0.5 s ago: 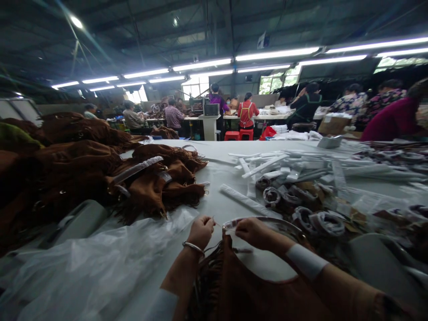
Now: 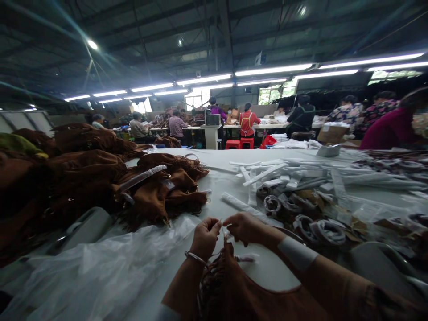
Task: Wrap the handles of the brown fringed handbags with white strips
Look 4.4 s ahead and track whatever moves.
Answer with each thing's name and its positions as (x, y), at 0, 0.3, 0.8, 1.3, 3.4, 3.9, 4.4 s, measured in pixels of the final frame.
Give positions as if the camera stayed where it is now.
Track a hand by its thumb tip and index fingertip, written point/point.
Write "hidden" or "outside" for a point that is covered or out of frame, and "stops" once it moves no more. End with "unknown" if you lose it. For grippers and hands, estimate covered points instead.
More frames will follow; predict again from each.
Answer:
brown fringed handbag: (251, 296) (251, 296) (251, 295) (254, 293) hidden (308, 288) (271, 314)
left hand: (222, 222)/(221, 226) (220, 222)/(220, 227) (227, 232)/(226, 237) (240, 240)/(232, 212) unknown
right hand: (227, 229)/(223, 233) (226, 231)/(230, 240) (231, 228)/(231, 234) (231, 229)/(227, 220) outside outside outside

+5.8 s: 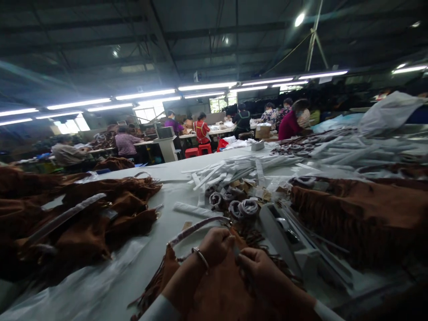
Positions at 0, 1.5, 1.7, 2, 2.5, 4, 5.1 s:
brown fringed handbag: (214, 290) (214, 290) (207, 287) (203, 286) (198, 294) (221, 315) (224, 297)
strip of clear tape: (236, 250) (241, 245) (228, 244) (217, 240) hidden (204, 232) (194, 226)
left hand: (236, 237)/(228, 247) (219, 236)/(220, 234) (199, 229)/(200, 226) (197, 218)/(200, 218) (202, 212)/(201, 215) (203, 225)/(199, 232) (197, 231)/(194, 241)
right hand: (233, 254)/(237, 264) (237, 234)/(234, 235) (222, 235)/(223, 235) (213, 231)/(215, 232) unknown

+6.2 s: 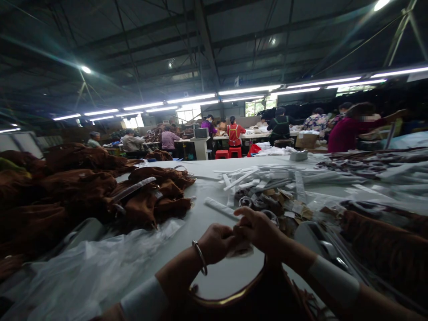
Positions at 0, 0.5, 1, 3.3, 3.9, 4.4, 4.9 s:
brown fringed handbag: (254, 301) (254, 304) (253, 309) (290, 299) (266, 312) (254, 308) (255, 316)
strip of clear tape: hidden hidden hidden (381, 309) (252, 235) (241, 232) (244, 235)
left hand: (243, 237)/(236, 248) (243, 247)/(235, 253) (243, 240)/(239, 245) (252, 234)/(243, 237) (246, 238)/(241, 245) (240, 238)/(238, 247) (239, 239)/(239, 248)
right hand: (239, 229)/(232, 221) (240, 233)/(242, 239) (240, 245)/(237, 241) (378, 308)/(386, 315) (254, 238)/(254, 247) (241, 233)/(245, 247) (241, 236)/(245, 245)

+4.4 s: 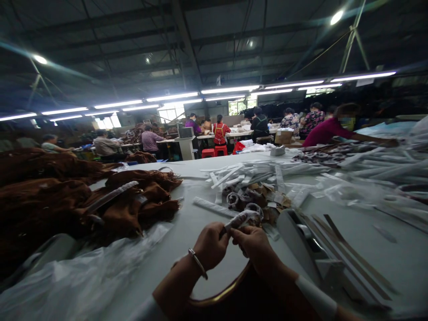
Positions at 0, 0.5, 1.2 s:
brown fringed handbag: (244, 297) (245, 304) (252, 303)

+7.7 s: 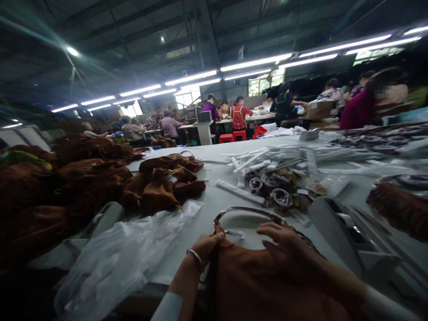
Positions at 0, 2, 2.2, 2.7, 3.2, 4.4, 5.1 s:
brown fringed handbag: (257, 285) (288, 245) (288, 245) (288, 245) (288, 245) (247, 261) (247, 259)
brown and white hang tag: hidden (315, 176) (281, 219) (260, 266) (267, 280) hidden (226, 224)
right hand: (271, 245)/(258, 233) (312, 160)/(310, 164) (284, 188)/(284, 192) (263, 233)/(255, 225) (264, 269)/(244, 233) (223, 218)/(222, 221) (222, 220)/(225, 224)

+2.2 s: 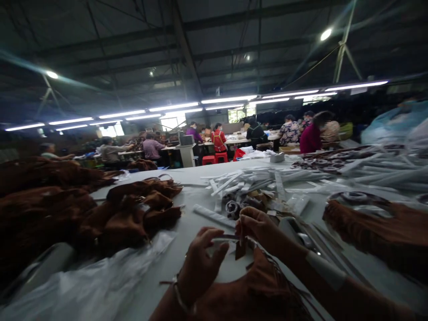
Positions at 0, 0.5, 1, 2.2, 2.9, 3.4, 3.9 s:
brown fringed handbag: (244, 296) (244, 296) (244, 296) (218, 306) (216, 302) (216, 309) (219, 305)
brown and white hang tag: (240, 249) (214, 310) outside hidden (197, 259) (186, 264) (195, 256)
left hand: (223, 244)/(223, 235) (215, 275)/(219, 282) (208, 283)/(210, 289) (184, 260)/(188, 263) (173, 249)/(175, 253) (177, 249)/(177, 255) (183, 264)/(184, 271)
right hand: (241, 216)/(243, 219) (216, 269)/(212, 260) (219, 313)/(202, 271) (196, 252)/(194, 257) (193, 256)/(196, 260) (193, 264)/(192, 248) (194, 256)/(191, 252)

